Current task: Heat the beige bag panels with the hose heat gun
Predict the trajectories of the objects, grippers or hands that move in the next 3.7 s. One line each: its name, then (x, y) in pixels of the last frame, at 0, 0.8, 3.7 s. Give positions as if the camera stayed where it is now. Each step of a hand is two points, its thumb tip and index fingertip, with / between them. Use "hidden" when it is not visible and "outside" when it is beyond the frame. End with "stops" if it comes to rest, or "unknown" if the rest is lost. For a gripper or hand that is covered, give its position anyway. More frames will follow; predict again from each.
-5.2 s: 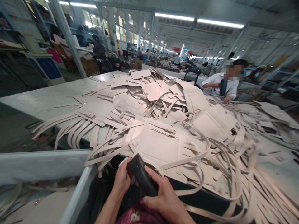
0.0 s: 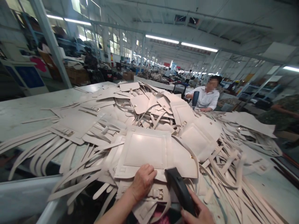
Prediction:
black hose heat gun: hidden (160, 152) (195, 179)
beige bag panel with straps: (152, 152) (147, 164) (198, 138)
left hand: (154, 176)/(156, 177) (157, 187)/(158, 184) (160, 185)/(167, 166)

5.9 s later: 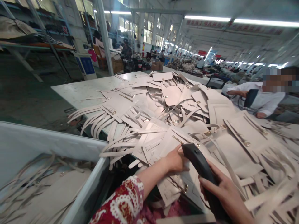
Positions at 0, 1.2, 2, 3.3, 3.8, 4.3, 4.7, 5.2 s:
black hose heat gun: (201, 167) hidden (222, 218) hidden hidden (229, 207) (214, 164) (218, 164)
beige bag panel with straps: (180, 162) (182, 158) (183, 159) (198, 147) (196, 157) (172, 166) (169, 166) (170, 167)
left hand: (187, 169)/(192, 163) (184, 172)/(191, 162) (167, 181)/(181, 165) (205, 160)/(204, 161) (222, 136)/(216, 130) (187, 142)/(181, 143) (184, 144)/(184, 144) (184, 143)/(183, 143)

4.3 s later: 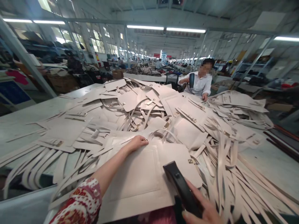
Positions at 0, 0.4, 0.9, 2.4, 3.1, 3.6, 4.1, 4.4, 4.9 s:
black hose heat gun: (181, 187) (168, 154) (170, 152) (172, 160) (192, 161) (190, 217) (189, 216) (170, 189) (127, 179)
beige bag panel with straps: (140, 174) (137, 176) (138, 177) (145, 179) (146, 160) (146, 170) (144, 169) (145, 170) (144, 175)
left hand: (148, 143)/(144, 147) (146, 146)/(147, 147) (146, 146)/(147, 145) (156, 146)/(159, 147) (160, 131)/(162, 129) (168, 169)/(169, 153) (167, 167)/(168, 152) (162, 160)/(165, 148) (113, 197)/(120, 182)
right hand: (180, 207)/(178, 178) (164, 150)/(163, 144) (168, 148)/(169, 148) (174, 163)/(171, 150) (191, 168)/(191, 150) outside/(191, 212) outside/(192, 212) (169, 204)/(171, 179) (126, 188)/(126, 164)

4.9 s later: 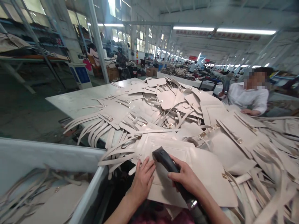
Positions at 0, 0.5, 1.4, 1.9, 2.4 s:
black hose heat gun: (171, 168) (158, 142) (155, 208) (200, 199) (216, 202)
beige bag panel with straps: (180, 171) (174, 172) (177, 173) (182, 166) (192, 175)
left hand: (150, 176)/(157, 167) (146, 174)/(153, 166) (142, 176)/(140, 180) (156, 172)/(160, 170) (179, 161)/(174, 160)
right hand: (171, 175)/(168, 154) (154, 142)/(153, 133) outside/(151, 199) outside/(203, 193) outside/(217, 196)

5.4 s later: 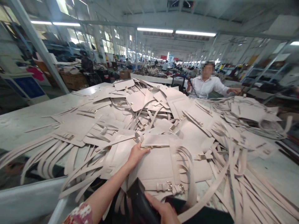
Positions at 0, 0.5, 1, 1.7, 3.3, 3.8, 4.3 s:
black hose heat gun: hidden hidden (244, 140) (192, 168) hidden hidden (182, 179)
beige bag panel with straps: (158, 167) (198, 139) (239, 120) (214, 142) stops
left hand: (149, 150)/(148, 146) (197, 116)/(195, 115) (192, 89)/(188, 79) (162, 184)/(167, 165) unknown

